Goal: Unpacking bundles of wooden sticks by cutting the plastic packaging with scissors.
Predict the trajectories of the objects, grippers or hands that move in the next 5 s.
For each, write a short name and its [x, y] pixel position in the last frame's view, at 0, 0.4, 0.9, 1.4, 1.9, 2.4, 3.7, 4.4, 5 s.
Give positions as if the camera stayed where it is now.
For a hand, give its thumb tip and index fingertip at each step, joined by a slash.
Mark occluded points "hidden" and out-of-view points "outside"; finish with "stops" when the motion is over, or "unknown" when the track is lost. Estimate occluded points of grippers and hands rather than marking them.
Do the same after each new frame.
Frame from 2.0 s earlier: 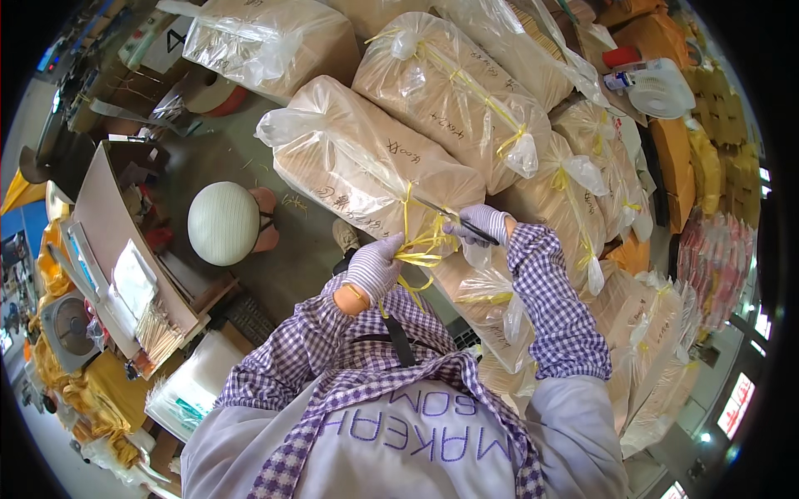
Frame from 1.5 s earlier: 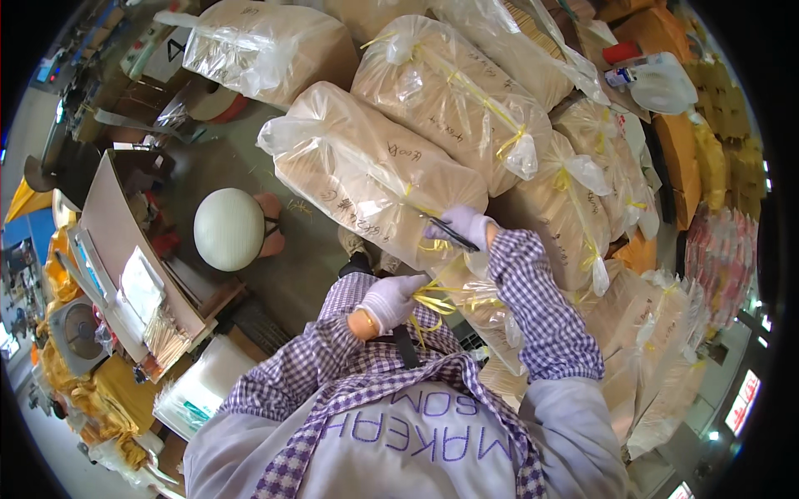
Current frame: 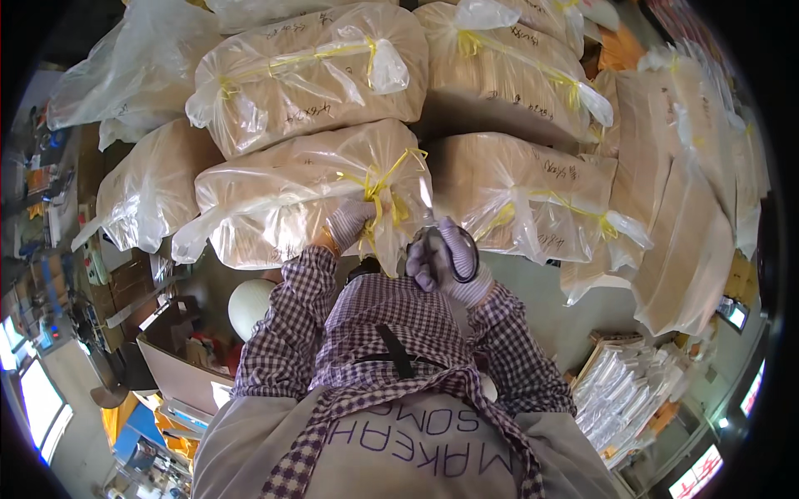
black-handled scissors: [433, 230] [408, 232] [397, 221] [451, 233] [477, 187] [488, 153] [435, 103] [410, 104] [409, 95]
bunch of yellow plastic ties: [377, 192] [375, 188] [376, 186] [373, 189] [391, 213] [323, 262] [378, 71] [376, 78] [382, 82]
left hand: [387, 203]/[388, 205] [387, 203]/[388, 208] [382, 207]/[388, 204] [381, 186]/[386, 191] [383, 188]/[389, 195] [312, 242]/[322, 239] [387, 74]/[383, 80] [384, 76]/[389, 80] [391, 81]/[395, 87]
right hand: [449, 215]/[421, 249] [421, 216]/[398, 257] [392, 206]/[386, 233] [438, 217]/[427, 239] [463, 209]/[464, 201] [477, 174]/[480, 167] [440, 89]/[431, 125] [410, 84]/[400, 115] [413, 80]/[408, 113]

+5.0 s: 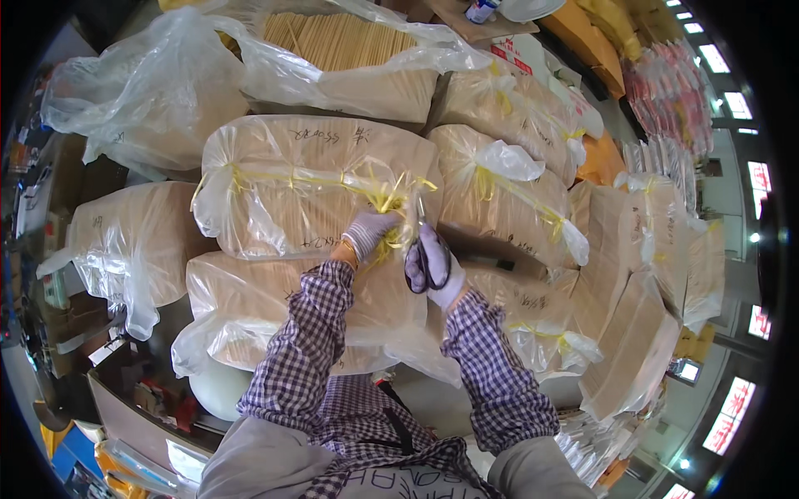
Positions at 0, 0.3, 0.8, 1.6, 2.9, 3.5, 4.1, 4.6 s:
black-handled scissors: [421, 240] [469, 296] [462, 188] [404, 203] [400, 209] [408, 195] [349, 194] [330, 192]
bunch of yellow plastic ties: [391, 210] [397, 187] [349, 244] [333, 248] [321, 182] [336, 161] [297, 210] [302, 212]
left hand: [401, 212]/[401, 215] [409, 175]/[404, 185] [343, 225]/[353, 237] [323, 231]/[336, 239] [310, 172]/[306, 178] [320, 171]/[320, 175] [292, 202]/[308, 206] [302, 211]/[316, 214]
right hand: [428, 226]/[416, 257] [484, 279]/[459, 308] [445, 186]/[448, 209] [383, 207]/[406, 223] [397, 199]/[401, 226] [399, 186]/[409, 212] [335, 203]/[361, 215] [313, 191]/[334, 207]

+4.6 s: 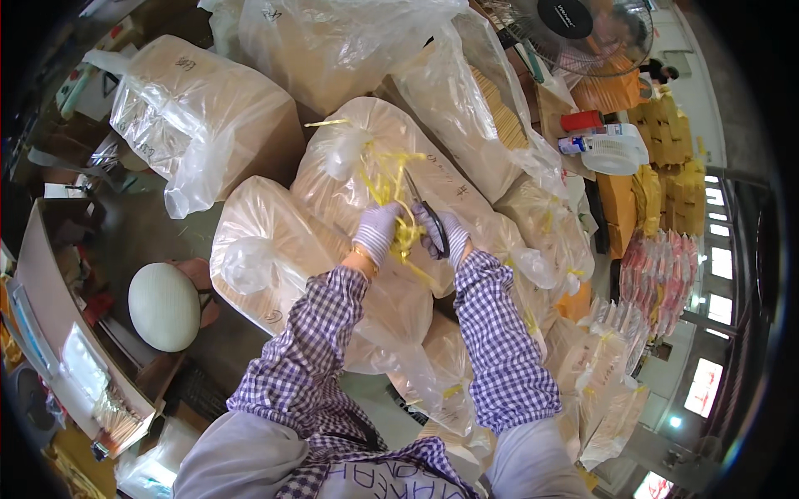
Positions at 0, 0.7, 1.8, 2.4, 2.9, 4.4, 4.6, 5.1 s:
black-handled scissors: [427, 213] [433, 204] [381, 189] [365, 188] [399, 198] [414, 351] [431, 390] [418, 433]
bunch of yellow plastic ties: [395, 212] [331, 137] [343, 167] [339, 164] [338, 168] [349, 183] [361, 162] [340, 170]
yellow plastic tie: [332, 124] [344, 100] hidden [365, 150] [407, 141] [407, 141] [407, 141] [449, 159]
left hand: [398, 211]/[402, 220] [346, 121]/[341, 127] [360, 165]/[360, 162] [351, 170]/[355, 168] [350, 166]/[349, 168] [363, 157]/[349, 150] [379, 125]/[361, 115] [336, 133]/[336, 142]
right hand: [417, 204]/[420, 225] [428, 190]/[422, 213] [391, 166]/[373, 204] [354, 173]/[358, 199] [404, 172]/[387, 202] [433, 346]/[397, 363] [444, 388]/[409, 402] [423, 432]/[397, 441]

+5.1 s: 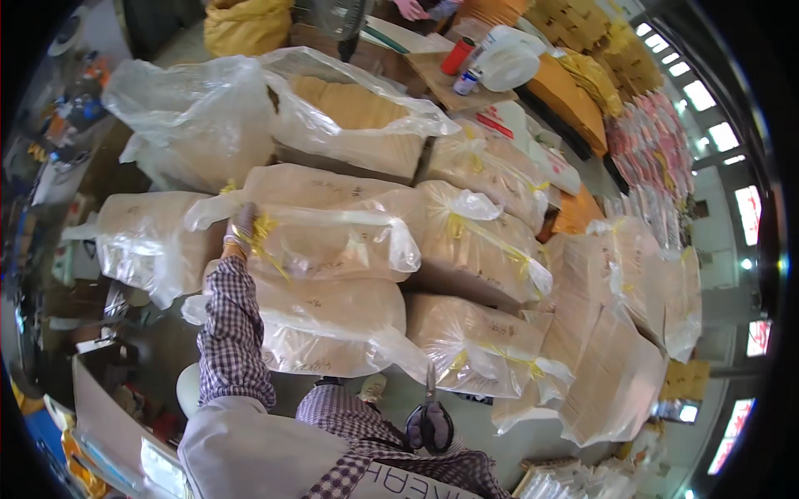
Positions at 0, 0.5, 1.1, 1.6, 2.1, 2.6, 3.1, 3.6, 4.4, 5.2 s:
black-handled scissors: [429, 409] [451, 401] [483, 391] [523, 378] [494, 378] [468, 369] [466, 371] [458, 365] [513, 394] [506, 351]
bunch of yellow plastic ties: [261, 230] [220, 298] [401, 402] [402, 335] [420, 353] [418, 357] [423, 358] [422, 357] [448, 338] [450, 384]
left hand: [240, 206]/[246, 212] [210, 283]/[218, 282] [410, 400]/[413, 391] [419, 322]/[413, 324] [439, 352]/[430, 349] [435, 354]/[427, 348] [435, 352]/[427, 351] [433, 352]/[427, 349] [457, 328]/[437, 322] [447, 372]/[443, 371]
right hand: [433, 406]/[413, 424] [457, 395]/[436, 414] [485, 385]/[471, 405] [524, 379]/[515, 391] [500, 364]/[488, 391] [473, 356]/[466, 384] [468, 358]/[457, 378] [455, 352]/[452, 374] [514, 389]/[504, 404] [499, 353]/[503, 356]

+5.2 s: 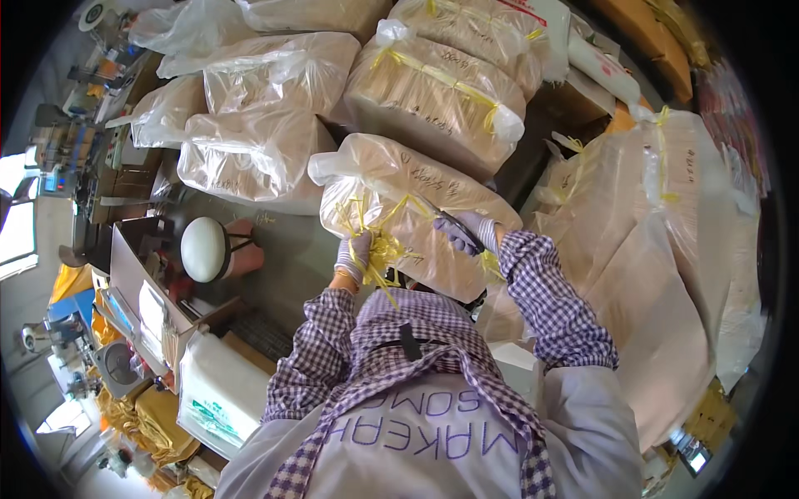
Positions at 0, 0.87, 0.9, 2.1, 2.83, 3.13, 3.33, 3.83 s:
black-handled scissors: [452, 225] [437, 226] [435, 225] [465, 236] [466, 234] [473, 240] [475, 242] [466, 243]
bunch of yellow plastic ties: [377, 249] [371, 222] [372, 221] [368, 230] [375, 157] [376, 243] [417, 222] [413, 221]
yellow plastic tie: [412, 202] [395, 198] [396, 197] [416, 204] [447, 207] [438, 217] hidden hidden
left hand: [370, 229]/[374, 232] [372, 201]/[376, 206] [374, 201]/[378, 206] [379, 203]/[374, 201] [378, 128]/[375, 134] [378, 218]/[383, 213] [408, 215]/[412, 206] [405, 207]/[401, 206]
right hand: [440, 224]/[446, 231] [426, 232]/[448, 233] [425, 231]/[448, 231] [447, 236]/[470, 233] [444, 235]/[469, 247] [453, 246]/[471, 238] [451, 238]/[456, 231] [446, 239]/[470, 255]

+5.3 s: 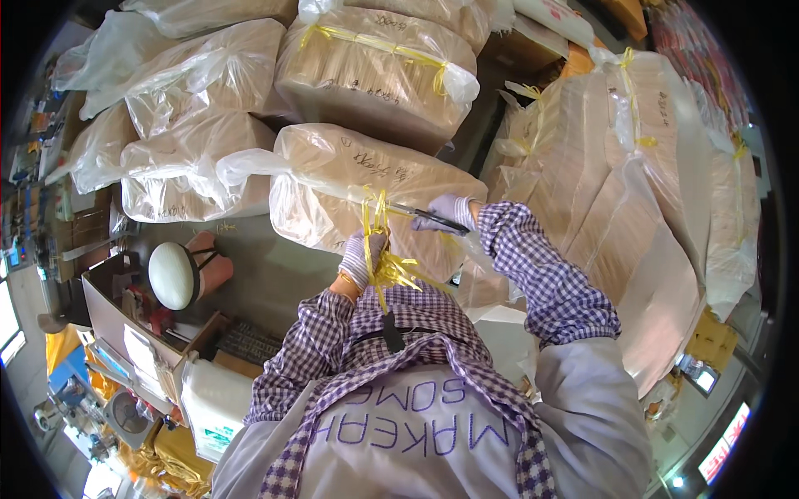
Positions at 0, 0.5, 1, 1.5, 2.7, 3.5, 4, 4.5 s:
black-handled scissors: [427, 217] [472, 226] [455, 247] [477, 266] [454, 256] [448, 242] [502, 253] [475, 258]
bunch of yellow plastic ties: [385, 259] [363, 287] [424, 242] [420, 241] [419, 239] [413, 237] [400, 270] [337, 238]
left hand: [387, 228]/[388, 239] [361, 254]/[362, 265] [443, 214]/[424, 226] [442, 229]/[433, 237] [432, 229]/[429, 227] [431, 213]/[426, 224] [409, 254]/[407, 257] [356, 191]/[347, 219]
right hand: [409, 229]/[442, 231] [452, 209]/[450, 221] [467, 232]/[457, 235] [487, 255]/[465, 276] [458, 232]/[440, 251] [428, 243]/[432, 248] [489, 266]/[494, 263] [468, 265]/[470, 267]

